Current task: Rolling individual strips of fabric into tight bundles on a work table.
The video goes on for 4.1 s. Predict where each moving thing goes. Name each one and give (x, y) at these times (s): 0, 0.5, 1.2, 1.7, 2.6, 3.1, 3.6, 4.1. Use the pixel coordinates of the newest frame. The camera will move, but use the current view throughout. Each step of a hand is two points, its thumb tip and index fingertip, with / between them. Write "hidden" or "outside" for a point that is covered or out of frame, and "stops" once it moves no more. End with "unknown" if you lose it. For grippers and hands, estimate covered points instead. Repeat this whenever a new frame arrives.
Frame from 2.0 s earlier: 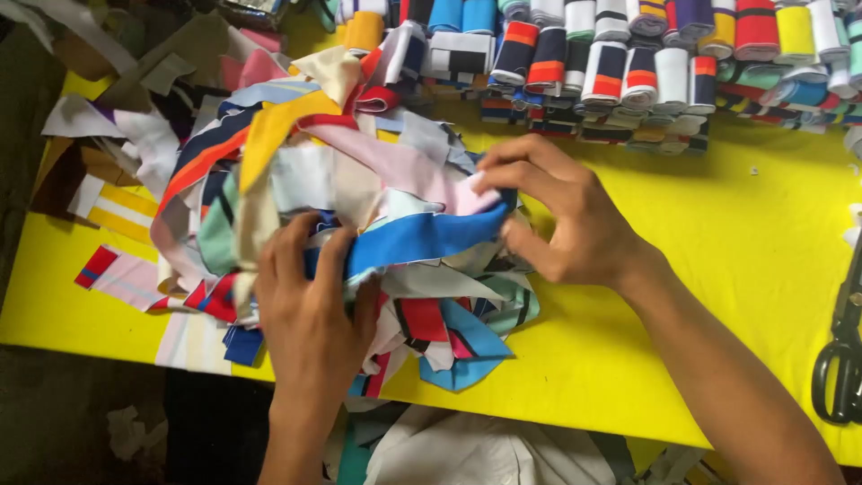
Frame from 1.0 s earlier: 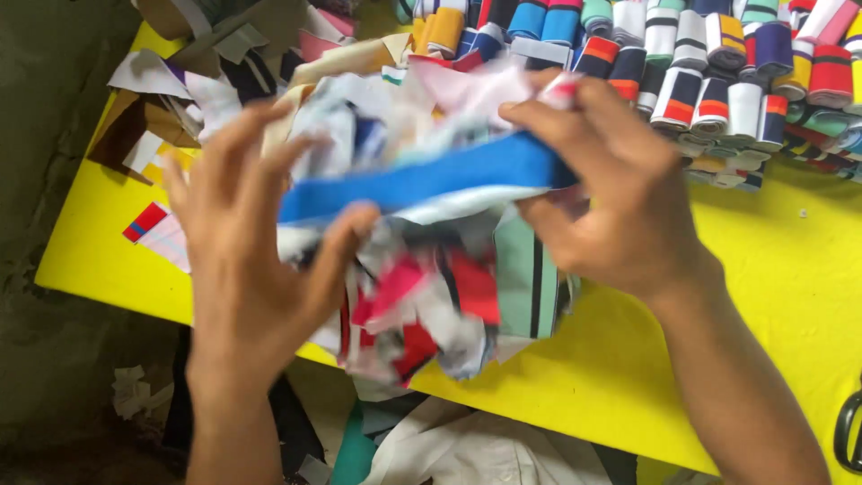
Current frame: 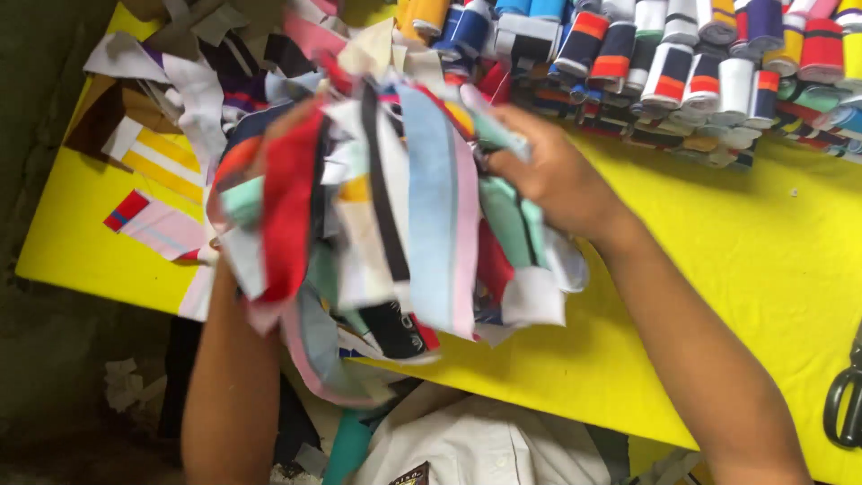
pile of multicolored fabric strips: (384, 216) (378, 207) (377, 199) (385, 199) (385, 206) (371, 223) (357, 217) (363, 219)
mint green fabric strip with black stripe and white ends: hidden hidden (563, 183) (597, 225) (592, 208) (569, 193) (714, 255) (539, 178)
left hand: (302, 101)/(301, 107) (457, 239)/(427, 146) (573, 279)/(573, 222) (489, 138)/(536, 132) (530, 75)/(578, 8) (676, 188)/(717, 149) (424, 55)/(542, 53) (646, 155)/(724, 148)
right hand: (488, 153)/(472, 120) (477, 221)/(466, 172) (614, 212)/(582, 169) (733, 329)/(708, 348) (700, 317)/(679, 320) (645, 232)/(631, 237) unknown

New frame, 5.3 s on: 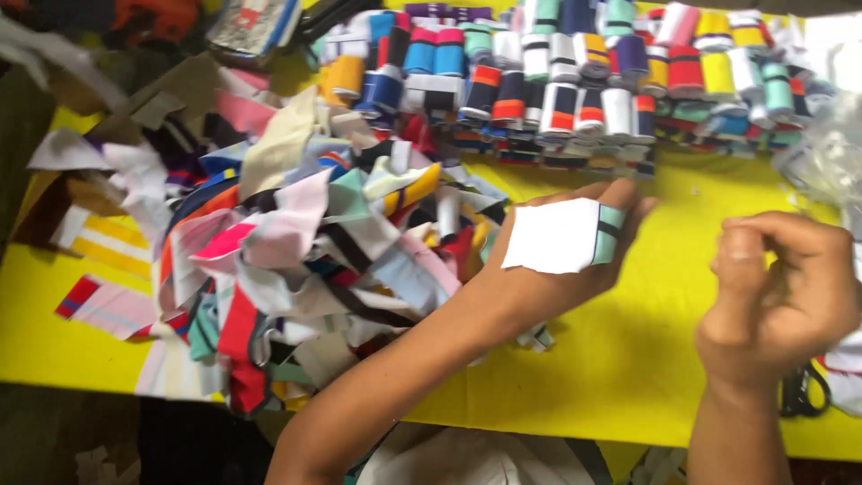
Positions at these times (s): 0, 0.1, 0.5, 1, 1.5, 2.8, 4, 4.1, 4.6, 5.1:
mint green fabric strip with black stripe and white ends: (572, 236) (582, 246) (680, 216) (655, 238) (576, 271) stops
left hand: (644, 215)/(623, 213) (625, 239)/(620, 229) (617, 270)/(596, 260) (620, 267)/(621, 263) (605, 223)/(604, 198) (585, 215)/(591, 216) stops
right hand: (720, 230)/(721, 225) (655, 249)/(668, 218) (754, 176)/(760, 171) (740, 173)/(753, 165) (593, 232)/(586, 214) (606, 221)/(599, 212) (601, 224)/(595, 216) stops

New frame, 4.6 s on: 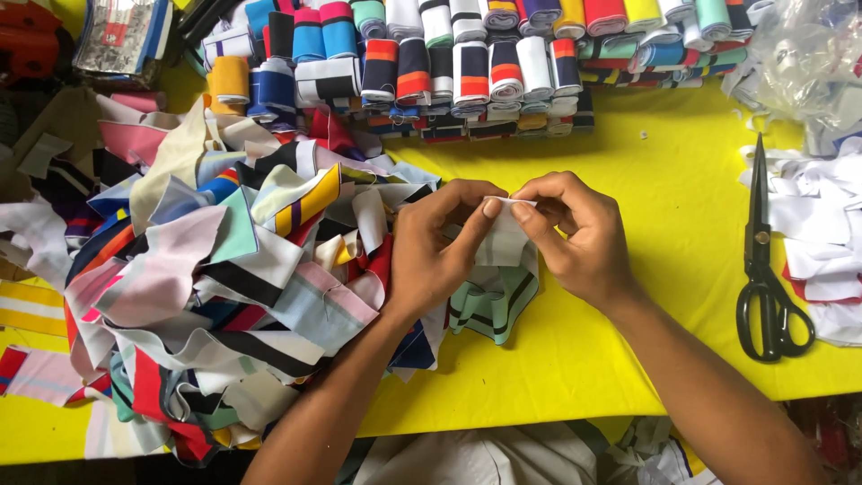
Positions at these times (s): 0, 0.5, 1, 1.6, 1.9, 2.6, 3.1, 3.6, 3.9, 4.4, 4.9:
left hand: (499, 199)/(507, 193) (498, 204)/(503, 192) (492, 205)/(500, 194) (489, 211)/(505, 211) (505, 216)/(512, 205) (492, 202)/(501, 192) (494, 207)/(502, 195) (475, 210)/(498, 204) (498, 215)/(500, 204) (501, 210)/(499, 184) (494, 207)/(498, 189)
right hand: (520, 206)/(518, 198) (524, 207)/(523, 194) (532, 206)/(526, 191) (544, 213)/(528, 216) (533, 208)/(536, 201) (523, 206)/(527, 181) (522, 213)/(520, 197) (537, 209)/(534, 197) (543, 207)/(536, 196) (524, 206)/(525, 185) (528, 206)/(526, 187)

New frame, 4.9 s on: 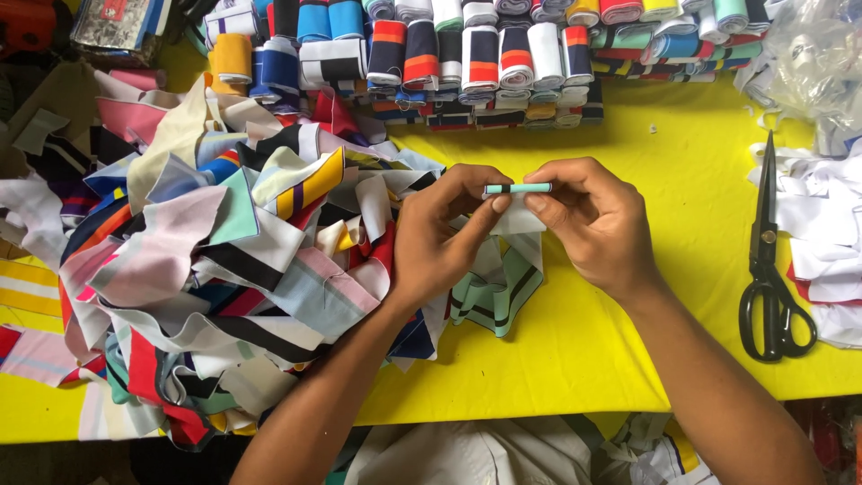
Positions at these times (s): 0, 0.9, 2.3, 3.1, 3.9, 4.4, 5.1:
left hand: (501, 197)/(506, 179) (504, 196)/(509, 166) (492, 189)/(505, 170) (501, 195)/(507, 162) (508, 205)/(511, 184) (481, 201)/(507, 184) (499, 195)/(500, 159)

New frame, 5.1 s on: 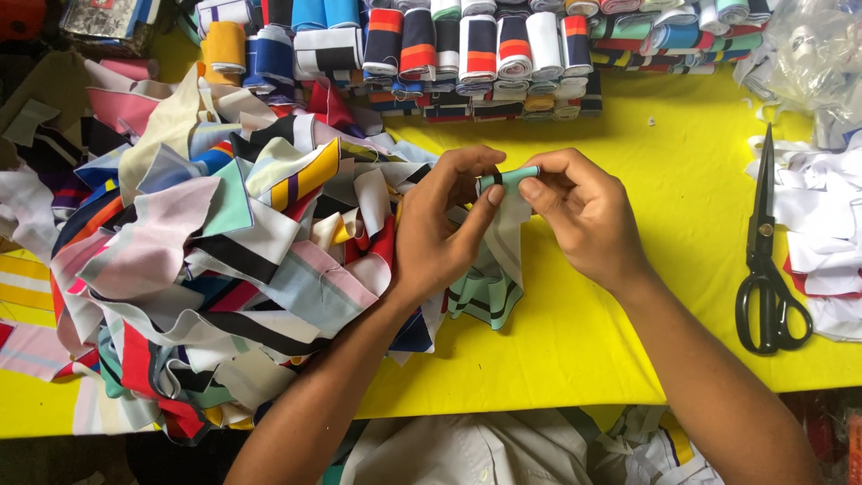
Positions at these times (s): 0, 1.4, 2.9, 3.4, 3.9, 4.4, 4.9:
mint green fabric strip with black stripe and white ends: (500, 245) (556, 221) (507, 267) stops
left hand: (498, 189)/(499, 152) (559, 310)/(555, 289) (477, 191)/(511, 177) (503, 195)/(511, 160) (498, 192)/(509, 174) (473, 186)/(504, 170) (496, 190)/(497, 149)
right hand: (528, 186)/(522, 168) (603, 145)/(612, 133) (546, 200)/(535, 193) (533, 190)/(527, 170) (529, 193)/(526, 178) (536, 198)/(530, 183) (530, 199)/(526, 170)

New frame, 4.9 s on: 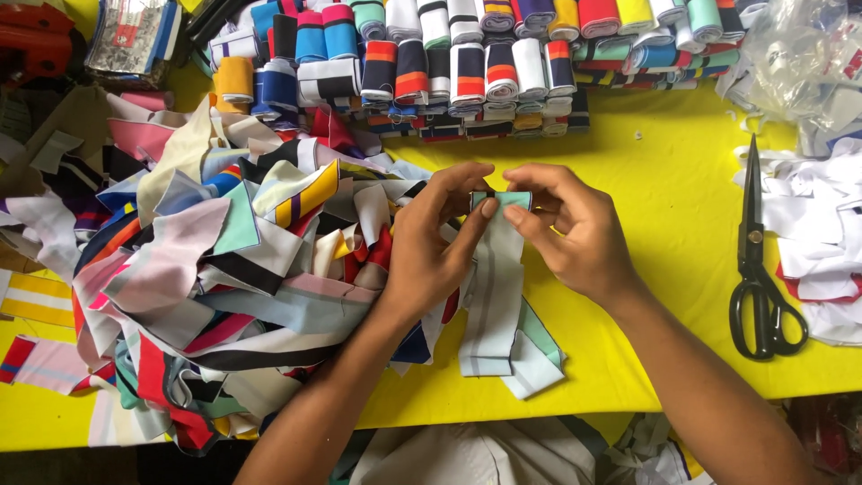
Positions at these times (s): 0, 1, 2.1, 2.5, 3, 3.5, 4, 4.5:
left hand: (484, 203)/(483, 164) (491, 206)/(497, 184) (459, 198)/(490, 176) (494, 208)/(488, 167) (489, 204)/(491, 180) (493, 210)/(498, 189) (479, 211)/(493, 195) (491, 218)/(498, 194)
right hand: (517, 211)/(513, 183) (522, 205)/(515, 189) (531, 211)/(517, 200) (515, 207)/(508, 189) (519, 207)/(512, 191) (520, 205)/(515, 189) (520, 211)/(514, 196) (530, 213)/(511, 181)

